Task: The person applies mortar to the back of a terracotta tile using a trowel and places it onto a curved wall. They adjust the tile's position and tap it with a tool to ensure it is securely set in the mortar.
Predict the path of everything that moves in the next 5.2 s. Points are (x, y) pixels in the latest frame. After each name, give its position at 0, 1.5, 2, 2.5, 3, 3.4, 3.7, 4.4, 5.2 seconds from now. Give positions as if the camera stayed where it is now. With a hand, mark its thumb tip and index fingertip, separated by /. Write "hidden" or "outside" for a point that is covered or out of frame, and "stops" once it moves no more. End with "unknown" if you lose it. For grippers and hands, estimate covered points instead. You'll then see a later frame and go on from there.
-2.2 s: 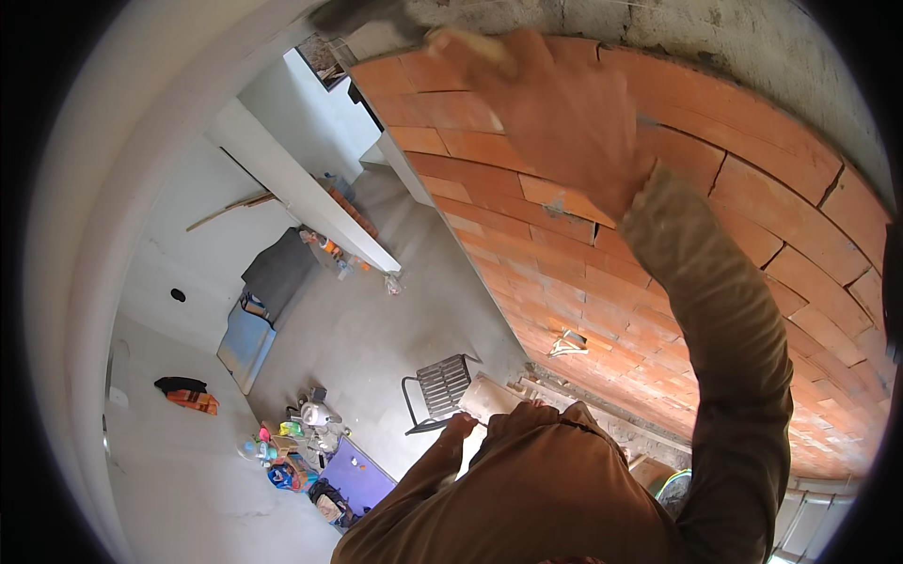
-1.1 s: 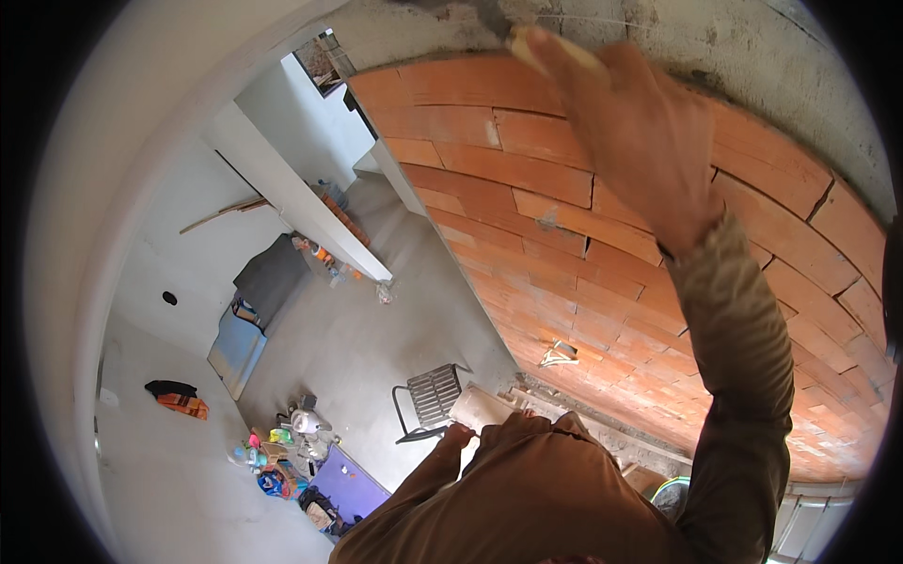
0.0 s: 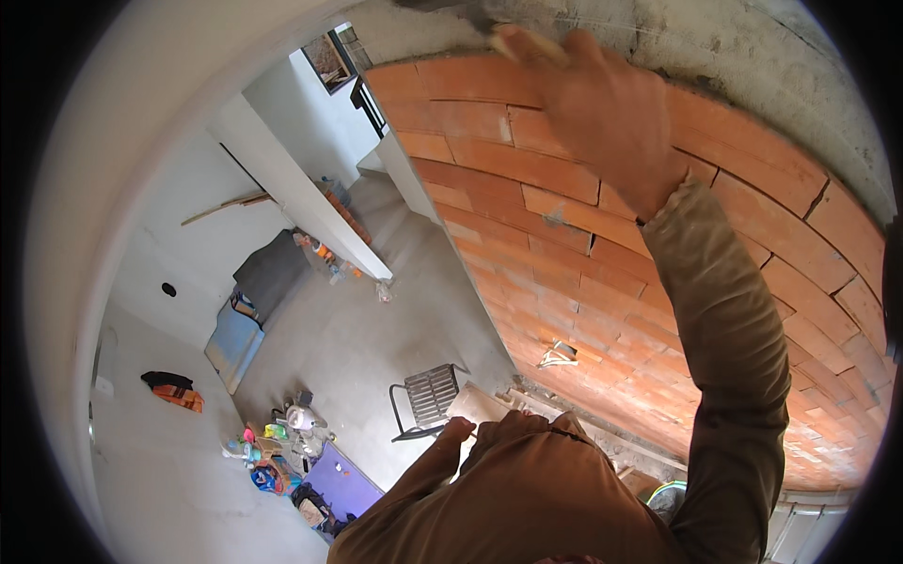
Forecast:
wooden-handled pointed trowel: (480, 20) (398, 36) (443, 30) (419, 24) (452, 78) (493, 180) (487, 199) (483, 235) (492, 273)
left hand: (475, 426)/(469, 430) (471, 433)/(462, 438) (474, 429)/(468, 433) (472, 424)/(466, 428) (450, 332)/(451, 330) (324, 144)/(304, 127) (274, 167)/(257, 132) (399, 169)/(393, 108) (345, 68)/(328, 33)
right hand: (562, 73)/(509, 28) (466, 90)/(437, 53) (450, 91)/(442, 42) (485, 77)/(452, 44) (514, 141)/(490, 97) (547, 235)/(531, 198) (541, 252)/(524, 216) (538, 281)/(523, 248) (541, 309)/(524, 280)

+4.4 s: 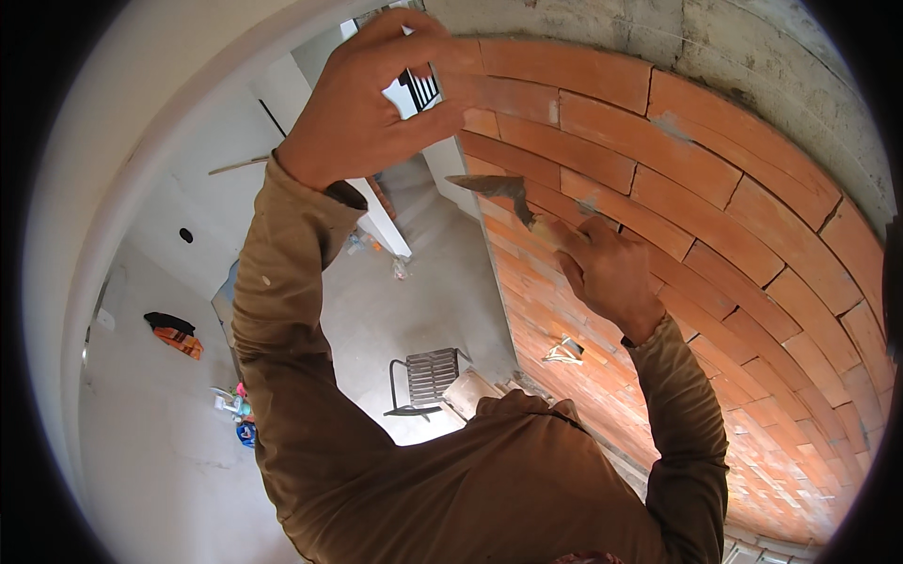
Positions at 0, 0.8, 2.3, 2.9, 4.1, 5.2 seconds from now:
wooden-handled pointed trowel: (521, 204) (515, 244) (562, 35) (521, 12) (700, 194) (770, 213)
left hand: (466, 112)/(472, 59) (416, 30)/outside (463, 266)/(464, 253) (506, 292)/(508, 281) (502, 85)/(489, 40) (579, 90)/(561, 43)
right hand: (565, 257)/(556, 222) (563, 287)/(552, 255) (595, 81)/(580, 43) (564, 57)/(555, 23) (689, 291)/(715, 258) (724, 315)/(759, 285)

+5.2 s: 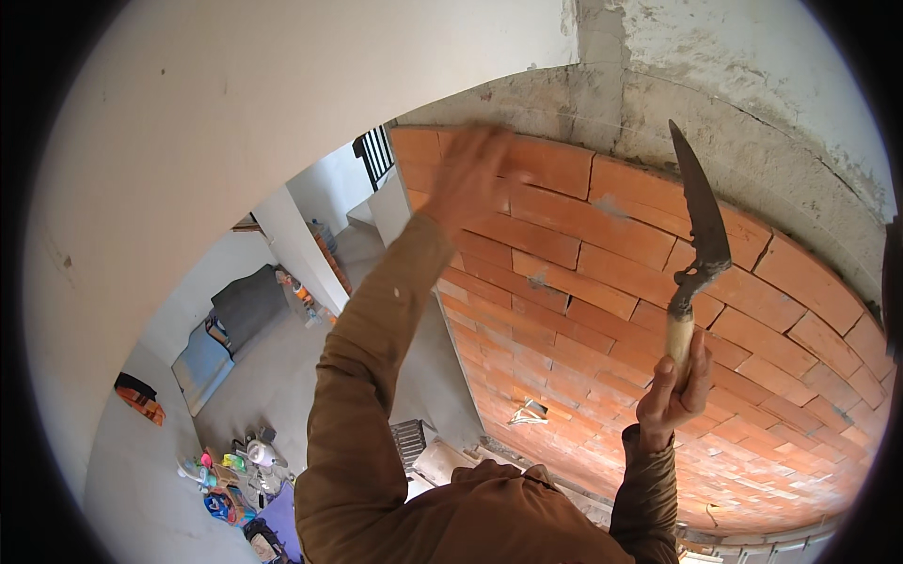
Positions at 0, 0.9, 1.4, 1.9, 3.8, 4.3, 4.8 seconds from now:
wooden-handled pointed trowel: (697, 274) (588, 407) (616, 549) (641, 558) (668, 562) hidden hidden
long terracotta tile: hidden hidden hidden hidden (639, 492) (547, 414) (485, 253)
left hand: (526, 176)/(511, 132) (388, 237)/(377, 227) (510, 448)/(502, 444) (564, 536)/(565, 526) (605, 445)/(596, 447) (499, 394)/(501, 391) (405, 246)/(391, 223)
right hand: (669, 360)/(699, 328) (577, 450)/(579, 432) (597, 545)/(590, 552) outside (649, 521)/(644, 522) (594, 417)/(586, 419) (578, 287)/(576, 256)

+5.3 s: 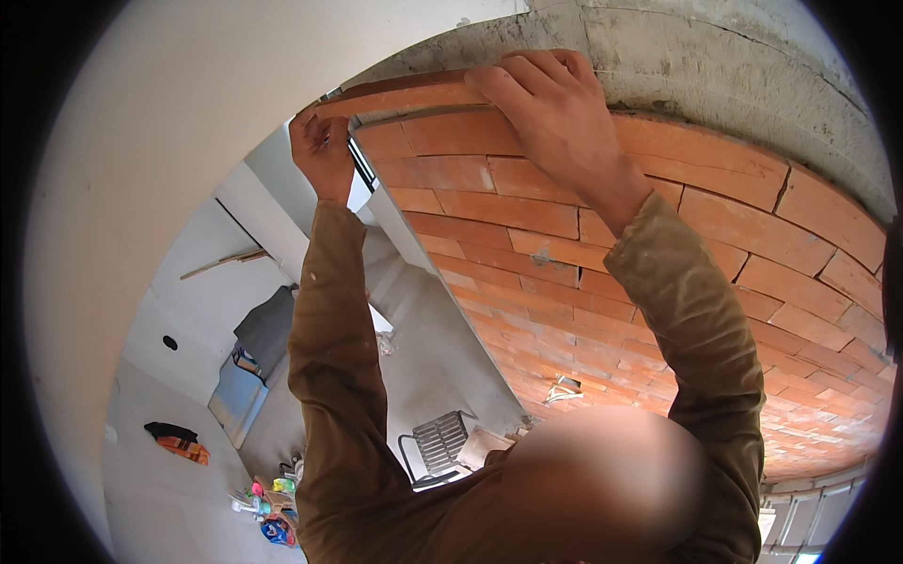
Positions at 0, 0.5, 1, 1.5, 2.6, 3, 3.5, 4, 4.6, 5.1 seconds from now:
left hand: (343, 117)/(321, 108) (355, 99)/(339, 94) (355, 107)/(354, 103) (364, 122)/(356, 121) (366, 125)/(369, 124) (363, 125)/(368, 127) (364, 125)/(366, 126) (361, 125)/(366, 131) (373, 124)/(369, 123) (377, 126)/(370, 123)
right hand: (500, 98)/(489, 85) (494, 73)/(484, 60) (483, 70)/(488, 56) (481, 69)/(486, 66) (454, 85)/(460, 80) (446, 95)/(452, 57) (448, 99)/(442, 58) (499, 125)/(497, 124) (468, 109)/(482, 105) (462, 102)/(480, 102)

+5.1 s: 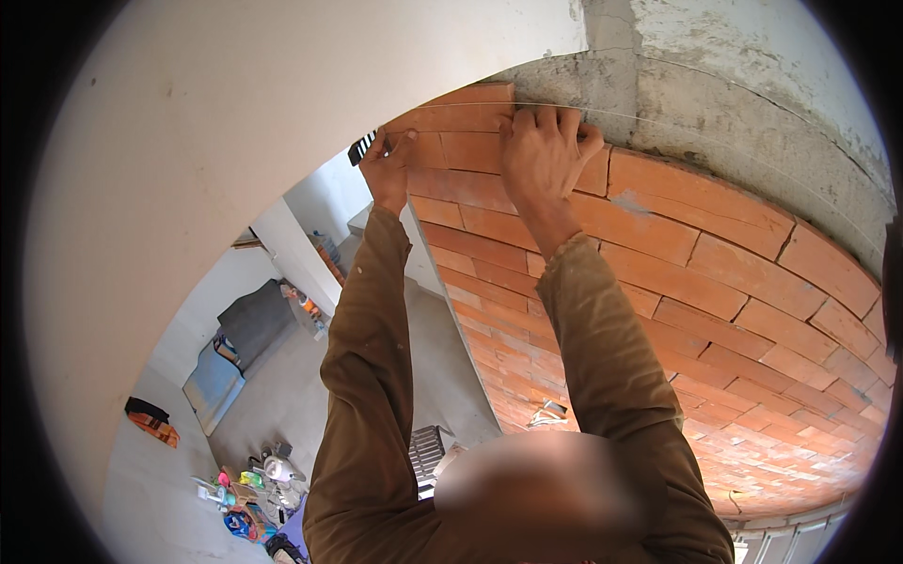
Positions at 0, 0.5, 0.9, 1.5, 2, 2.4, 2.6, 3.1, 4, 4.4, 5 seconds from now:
long terracotta tile: (451, 109) (452, 109) (450, 110) (452, 111) (458, 114) (461, 116) (464, 117) (476, 119) (468, 122) (467, 122) (483, 122)
left hand: (410, 133)/(403, 128) (412, 134)/(403, 129) (410, 133)/(401, 129) (410, 132)/(404, 147) (409, 134)/(403, 132) (410, 134)/(403, 131) (411, 134)/(390, 129) (409, 139)/(384, 133) (409, 140)/(387, 134) (401, 139)/(385, 132) (345, 125)/(336, 114)
right hand: (504, 123)/(521, 127) (512, 129)/(525, 133) (511, 129)/(521, 136) (520, 138)/(517, 137) (523, 143)/(521, 143) (525, 145)/(523, 140) (525, 145)/(523, 139) (524, 148)/(523, 133) (510, 101)/(510, 103) (507, 102)/(507, 105) (528, 106)/(527, 106)

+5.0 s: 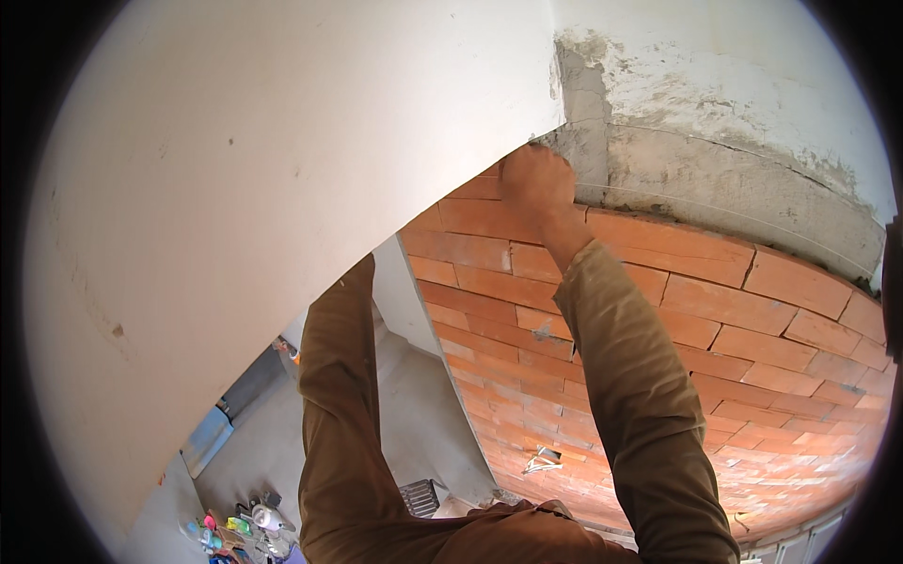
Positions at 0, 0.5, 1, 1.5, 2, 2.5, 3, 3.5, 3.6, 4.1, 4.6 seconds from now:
left hand: (351, 186)/(342, 174) (348, 189)/(340, 178) (357, 186)/(350, 175) (367, 188)/(361, 177) (378, 185)/(373, 175) (377, 175)/(372, 166) (374, 178)/(370, 168) (378, 187)/(375, 179) (379, 189)/(378, 181) (372, 186)/(370, 179) (361, 183)/(359, 176)
right hand: (516, 173)/(515, 173) (514, 173)/(517, 171) (508, 164)/(517, 168) (507, 163)/(518, 167) (507, 167)/(518, 167) (502, 167)/(513, 164) (501, 166)/(508, 170) (491, 173)/(496, 174) stops

